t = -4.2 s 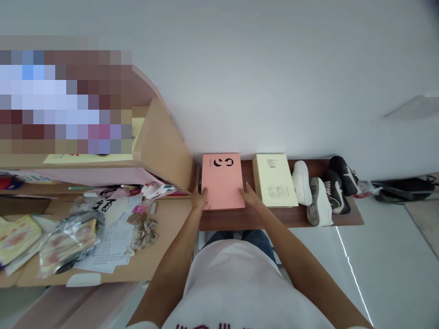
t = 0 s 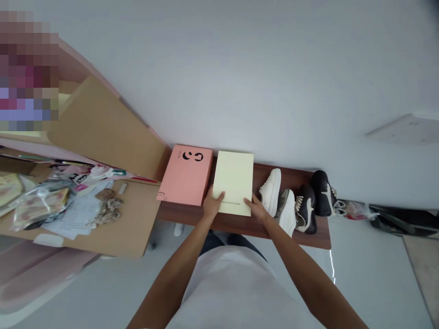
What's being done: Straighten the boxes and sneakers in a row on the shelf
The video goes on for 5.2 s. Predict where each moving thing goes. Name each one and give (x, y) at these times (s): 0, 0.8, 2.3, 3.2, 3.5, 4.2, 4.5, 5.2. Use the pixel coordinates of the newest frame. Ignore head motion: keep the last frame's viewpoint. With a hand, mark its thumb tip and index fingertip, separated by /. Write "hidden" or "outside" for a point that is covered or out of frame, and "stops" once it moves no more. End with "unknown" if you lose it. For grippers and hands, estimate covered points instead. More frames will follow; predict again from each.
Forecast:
white sneaker: (272, 191) (272, 191) (273, 191) (268, 185) (264, 184) (259, 181) stops
white sneaker: (287, 212) (287, 212) (284, 214) (288, 191) (282, 187) (276, 185) stops
right hand: (245, 199)/(244, 190) (240, 196)/(241, 189) (278, 242)/(281, 234) (283, 219)/(283, 215) (278, 212)/(276, 208) (275, 209)/(273, 206) (274, 208)/(274, 204) (313, 211)/(312, 208)

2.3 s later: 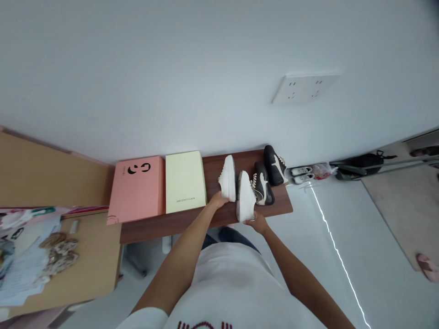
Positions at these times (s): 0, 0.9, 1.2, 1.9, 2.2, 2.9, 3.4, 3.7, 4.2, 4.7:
white sneaker: (228, 178) (220, 174) (217, 174) stops
white sneaker: (246, 196) (242, 174) (236, 171) (232, 171) stops
black sneaker with white stripe: (262, 185) (262, 185) (262, 185) (262, 185) (262, 185) (260, 183) (260, 184) (259, 179) (254, 169) (253, 167)
left hand: (229, 201)/(225, 194) (228, 196)/(228, 190) (225, 195)/(226, 190) (221, 194)/(222, 190) (226, 193)/(222, 188) (255, 196)/(252, 192) (266, 206)/(261, 204) (266, 201)/(264, 201) (262, 187)/(262, 186) (262, 184)/(262, 185)
right hand: (244, 223)/(247, 215) (241, 200)/(241, 197) (237, 196)/(235, 193) (234, 194)/(233, 191) (232, 193)/(233, 190) (265, 184)/(265, 181) (277, 184)/(280, 178) (275, 184)/(276, 179) (273, 185)/(272, 183) (274, 184)/(272, 182)

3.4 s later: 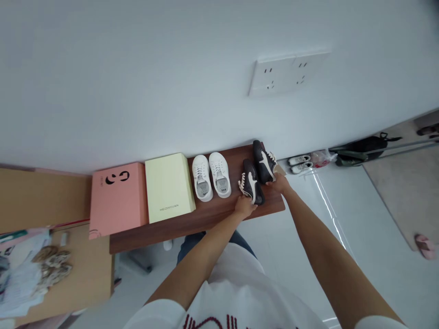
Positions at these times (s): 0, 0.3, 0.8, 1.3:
black sneaker with white stripe: (250, 183) (248, 179) (242, 168) (242, 165)
left hand: (256, 207)/(251, 205) (255, 203)/(253, 202) (250, 189)/(251, 187) (250, 185)/(251, 185)
right hand: (267, 182)/(271, 175) (265, 183)/(266, 177) (262, 184)/(262, 182) (264, 183)/(262, 180)

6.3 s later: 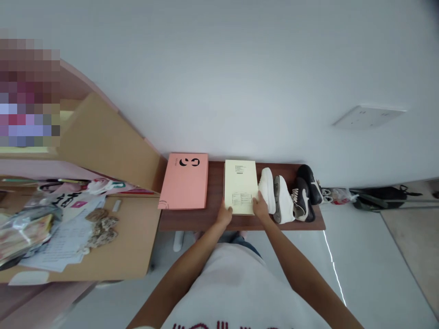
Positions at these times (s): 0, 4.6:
left hand: (232, 208)/(226, 198) (158, 187)/(169, 190)
right hand: (254, 199)/(259, 193) (192, 192)/(196, 197)

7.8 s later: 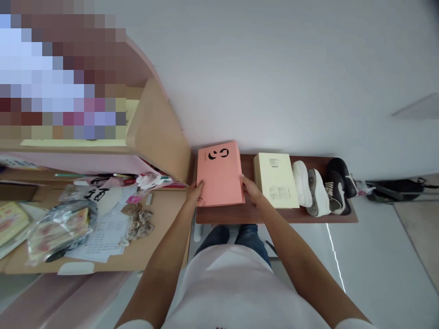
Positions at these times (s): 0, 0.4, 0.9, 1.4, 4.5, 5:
left hand: (205, 180)/(203, 183) (207, 180)/(205, 178) (208, 180)/(204, 179) (232, 175)/(222, 165) (263, 174)/(266, 178) unknown
right hand: (241, 177)/(236, 178) (236, 179)/(235, 180) (236, 179)/(235, 180) (250, 174)/(255, 169) unknown

